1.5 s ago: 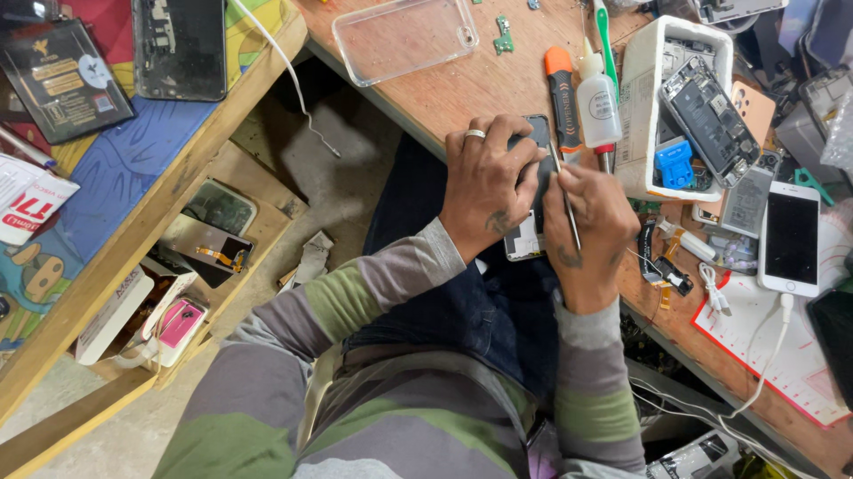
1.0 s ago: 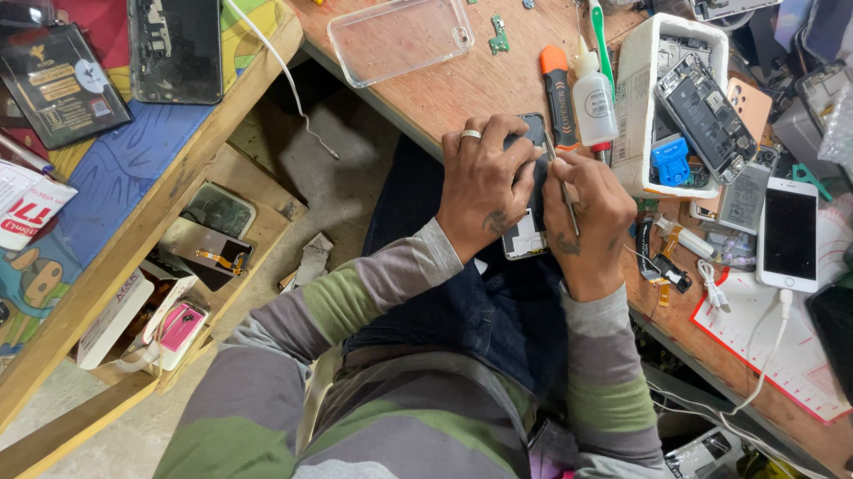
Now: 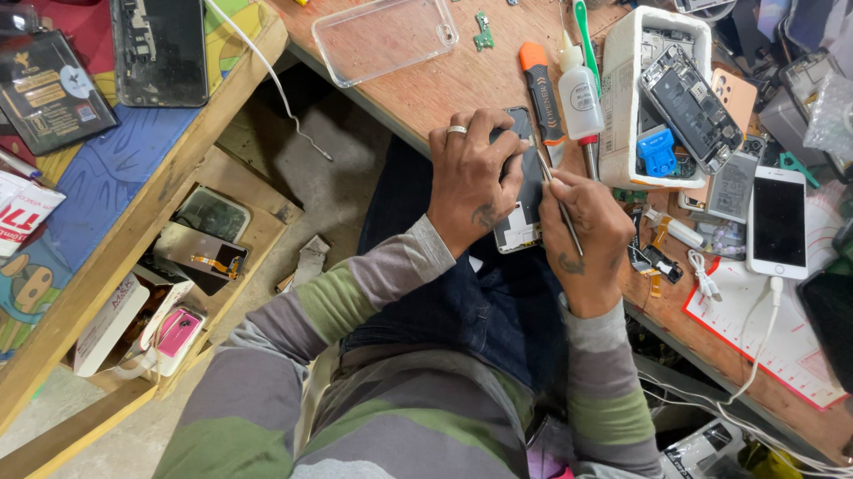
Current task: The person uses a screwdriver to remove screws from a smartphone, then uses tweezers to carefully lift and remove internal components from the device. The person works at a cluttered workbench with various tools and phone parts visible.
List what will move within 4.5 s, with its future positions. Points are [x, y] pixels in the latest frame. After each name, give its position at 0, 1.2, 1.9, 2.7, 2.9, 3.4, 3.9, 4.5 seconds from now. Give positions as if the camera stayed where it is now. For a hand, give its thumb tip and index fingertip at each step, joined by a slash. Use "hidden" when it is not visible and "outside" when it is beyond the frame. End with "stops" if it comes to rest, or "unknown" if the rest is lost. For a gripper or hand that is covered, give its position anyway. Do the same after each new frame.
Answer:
dark gray smartphone display frame: [520, 182] [516, 178] [509, 169] [487, 99] [469, 87] [473, 94] [471, 107] [469, 221]
metal tweezers: [558, 198] [564, 228] [585, 252] [579, 255] [506, 217] [519, 293] [578, 241] [574, 212]
left hand: [517, 162]/[521, 149] [513, 154]/[516, 144] [513, 203]/[506, 208] [460, 147]/[441, 155] [448, 142]/[427, 150] [458, 151]/[437, 167] [487, 173]/[477, 176] [535, 270]/[530, 208]
right hand: [546, 187]/[556, 184] [551, 211]/[561, 210] [570, 235]/[586, 222] [558, 217]/[564, 192] [479, 223]/[491, 184] [494, 255]/[493, 236] [568, 222]/[569, 199] [540, 211]/[560, 192]

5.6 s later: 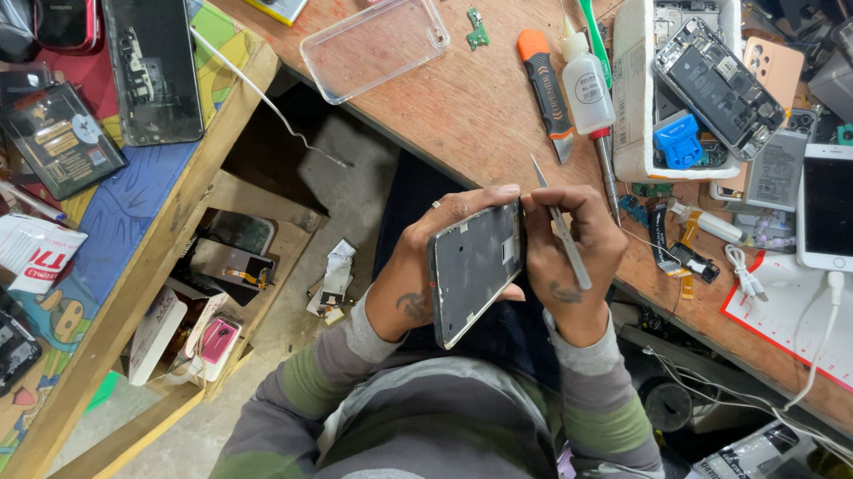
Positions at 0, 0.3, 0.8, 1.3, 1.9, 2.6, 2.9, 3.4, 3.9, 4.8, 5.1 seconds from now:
dark gray smartphone display frame: [477, 263] [478, 265] [473, 259] [458, 230] [448, 196] [469, 100] [465, 103] stops
metal tweezers: [561, 224] [552, 228] [560, 218] [586, 216] [568, 233] [539, 245] [538, 245] [522, 245] [537, 249] [521, 241] [528, 237]
left hand: [520, 299]/[507, 191] [520, 294]/[507, 189] [522, 296]/[506, 193] [514, 291]/[503, 208] [500, 283]/[495, 208] [487, 159]/[486, 155] [483, 163]/[482, 169] [480, 153]/[472, 147] [483, 155]/[475, 150] [484, 152]/[473, 156] [481, 152]/[466, 149]
right hand: [529, 199]/[543, 196] [529, 197]/[541, 199] [533, 195]/[548, 195] [549, 199]/[569, 194] [535, 218]/[543, 208] [533, 227]/[533, 218] [530, 224]/[531, 219] [512, 223]/[518, 222] [529, 225]/[531, 223] [514, 215]/[519, 216] [520, 214]/[525, 211]

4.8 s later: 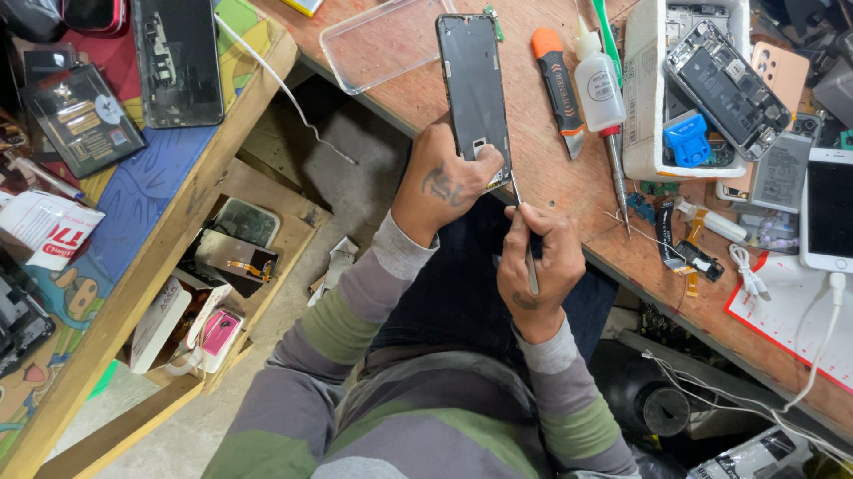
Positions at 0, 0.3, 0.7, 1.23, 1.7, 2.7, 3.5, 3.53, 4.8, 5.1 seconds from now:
dark gray smartphone display frame: [473, 98] [471, 100] [465, 107] [466, 105] [479, 144] [476, 158] [480, 160] stops
metal tweezers: [525, 233] [533, 229] [540, 239] [530, 213] [539, 251] [535, 207] [529, 155] [529, 155] [517, 149] [518, 165]
left hand: [491, 145]/[480, 149] [488, 145]/[473, 143] [482, 145]/[460, 101] [483, 147]/[462, 103] [491, 176]/[466, 133] [488, 193]/[470, 154] [489, 190]/[478, 121] [490, 190]/[488, 126] [495, 152]/[489, 107] [495, 153]/[489, 108]
right hand: [519, 208]/[524, 208] [525, 206]/[530, 204] [532, 215]/[534, 210] [520, 190]/[526, 186] [531, 229]/[535, 225] [526, 185]/[531, 180] [518, 134]/[525, 124] [518, 134]/[525, 124] [512, 133]/[517, 127] [511, 148]/[513, 143]

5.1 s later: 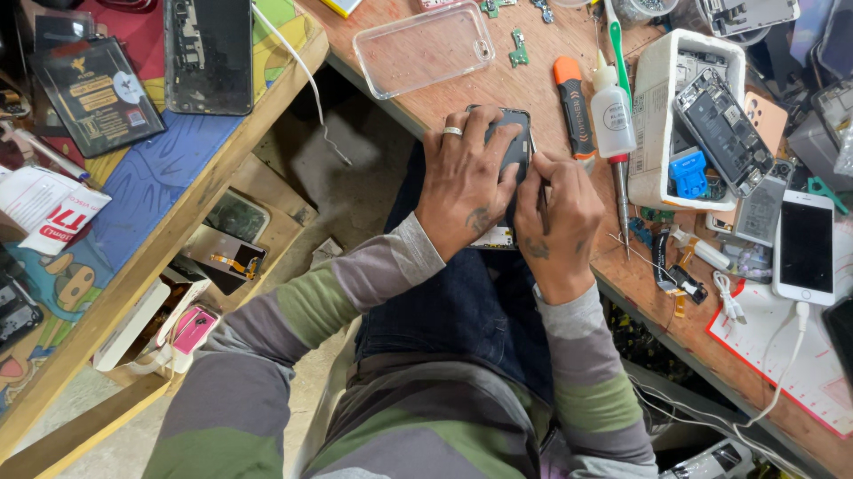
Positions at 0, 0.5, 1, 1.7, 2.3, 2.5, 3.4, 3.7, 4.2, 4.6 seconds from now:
dark gray smartphone display frame: [504, 170] [503, 167] [501, 166] [505, 169] [511, 177] [505, 179] [517, 192] stops
metal tweezers: [540, 184] [539, 183] [539, 172] [547, 171] [553, 184] [539, 194] [569, 176] [553, 189] [542, 182] [557, 168]
left hand: [515, 169]/[515, 126] [516, 169]/[518, 126] [514, 170]/[516, 129] [518, 169]/[519, 130] [516, 175]/[509, 132] [507, 176]/[510, 127] [512, 159]/[509, 153] stops
right hand: [534, 166]/[538, 163] [533, 166]/[539, 160] [532, 157]/[537, 153] [540, 156]/[546, 150] [542, 165]/[548, 159] [526, 183]/[533, 171] [555, 147]/[561, 144] [541, 167]/[548, 162] [529, 166]/[535, 159] [540, 150]/[550, 145]

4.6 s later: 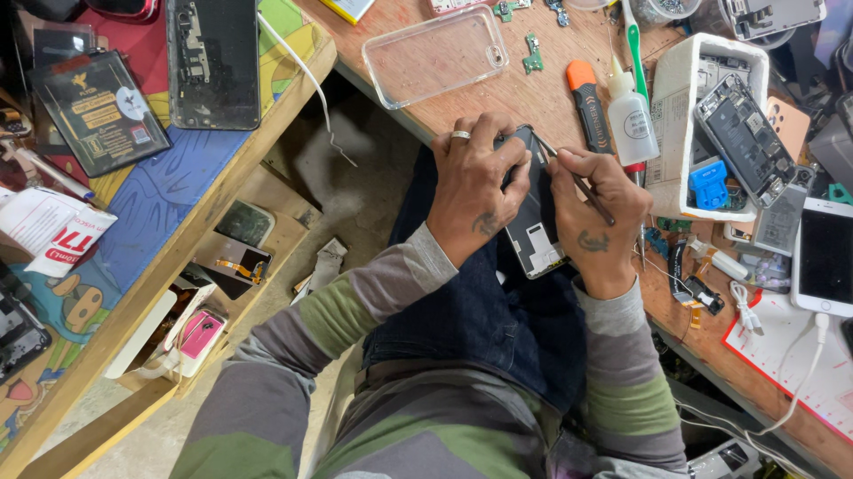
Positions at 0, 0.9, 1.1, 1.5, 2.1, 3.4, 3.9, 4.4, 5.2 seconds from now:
dark gray smartphone display frame: [528, 202] [530, 203] [531, 203] [538, 204] [539, 202] [558, 184] [558, 178] [553, 180] [539, 189]
metal tweezers: [574, 178] [568, 183] [569, 181] [593, 166] [603, 170] [675, 230] [646, 227] [650, 236] [633, 265]
left hand: [526, 168]/[522, 161] [530, 166]/[525, 159] [530, 169]/[525, 162] [533, 168]/[529, 159] [532, 164]/[527, 158] [544, 242]/[515, 232] [549, 207]/[545, 175] [529, 233]/[534, 184] [557, 235]/[560, 149]
right hand: [557, 159]/[567, 154] [553, 167]/[561, 163] [554, 165]/[562, 161] [567, 152]/[570, 146] [582, 153]/[586, 148] [662, 217]/[667, 203] [632, 212]/[638, 190] [630, 224]/[642, 204] [622, 235]/[631, 226]

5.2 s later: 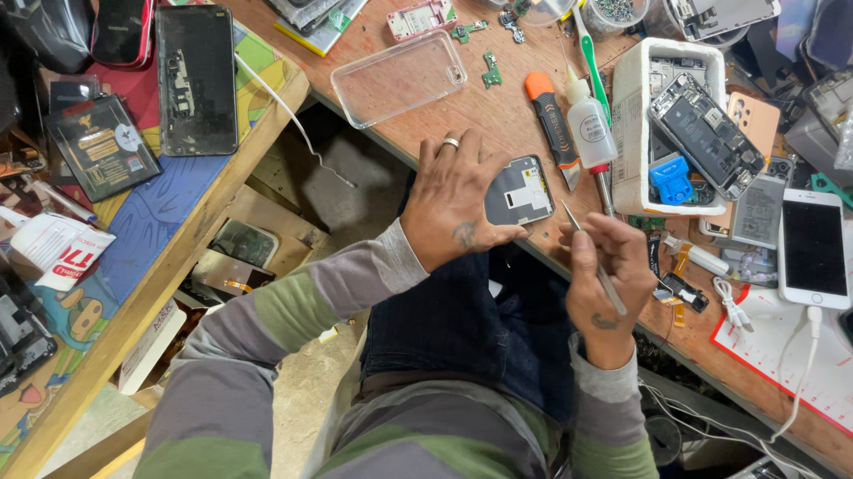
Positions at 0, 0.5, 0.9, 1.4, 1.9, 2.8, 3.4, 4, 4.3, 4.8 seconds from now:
metal tweezers: [596, 261] [581, 254] [581, 254] [583, 253] [579, 231] [565, 220] [568, 205] [578, 204] [583, 231] [595, 234]
left hand: [520, 238]/[512, 157] [525, 238]/[507, 159] [533, 235]/[511, 153] [540, 222]/[522, 149] [536, 221]/[526, 151] [539, 219]/[527, 149] [539, 220]/[527, 149] [539, 228]/[528, 151] stops
right hand: [582, 233]/[590, 223] [568, 229]/[575, 228] [566, 229]/[572, 227] [570, 228]/[576, 225] [562, 207]/[569, 206] [553, 202]/[562, 203] [554, 187]/[565, 185] [561, 184]/[568, 177] [566, 209]/[572, 204] [576, 215]/[583, 209]

